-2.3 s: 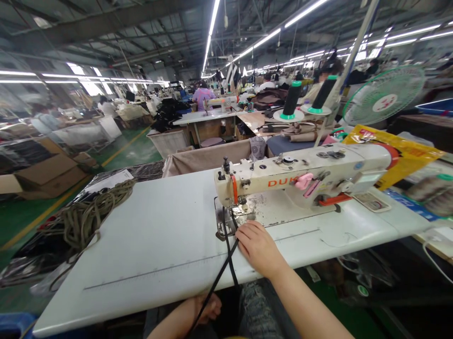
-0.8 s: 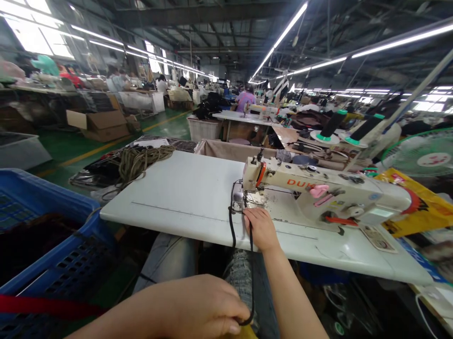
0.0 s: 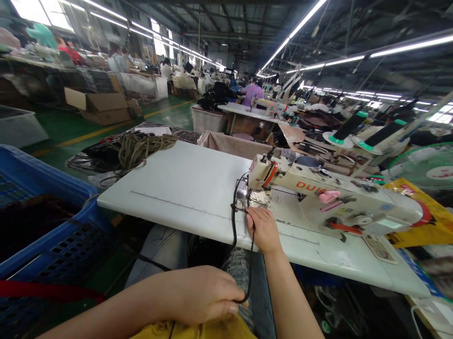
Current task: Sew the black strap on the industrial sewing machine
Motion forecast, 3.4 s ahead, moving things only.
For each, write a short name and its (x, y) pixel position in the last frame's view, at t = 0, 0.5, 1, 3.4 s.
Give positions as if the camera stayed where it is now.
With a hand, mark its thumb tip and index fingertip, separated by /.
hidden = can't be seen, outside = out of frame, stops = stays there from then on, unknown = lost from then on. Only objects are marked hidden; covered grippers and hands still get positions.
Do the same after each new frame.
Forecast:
long black strap: (251, 264) (248, 246) (252, 236) (237, 212)
left hand: (240, 313)/(232, 316) (238, 270)/(236, 283) (248, 245)/(250, 253) (244, 262)/(246, 262)

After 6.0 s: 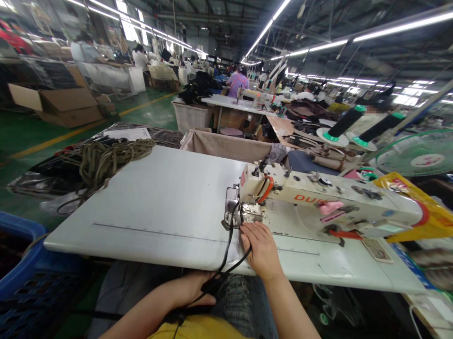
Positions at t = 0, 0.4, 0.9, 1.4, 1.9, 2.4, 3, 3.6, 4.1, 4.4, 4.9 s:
long black strap: (225, 259) (223, 256) (220, 248) (186, 231) (170, 218) (195, 216) (215, 249) (223, 256) (221, 245) (222, 241) (208, 232)
left hand: (212, 306)/(220, 287) (213, 304)/(215, 298) (234, 230)/(229, 221) (184, 183)/(179, 178) (138, 212)/(145, 215) (197, 220)/(199, 204) (198, 287)/(194, 294) (222, 251)/(219, 254) (221, 216)/(219, 212) (224, 201)/(223, 191) (200, 186)/(198, 191)

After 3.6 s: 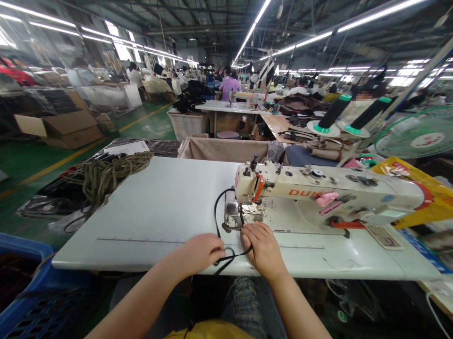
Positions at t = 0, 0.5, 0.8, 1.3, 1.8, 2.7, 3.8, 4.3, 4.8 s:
long black strap: (225, 258) (223, 247) (223, 243) (209, 236) (180, 234) (142, 231) (124, 191) (125, 194) (141, 209)
left hand: (223, 253)/(221, 257) (220, 218)/(218, 215) (223, 204)/(222, 194) (198, 191)/(197, 196) (180, 185)/(175, 193) unknown

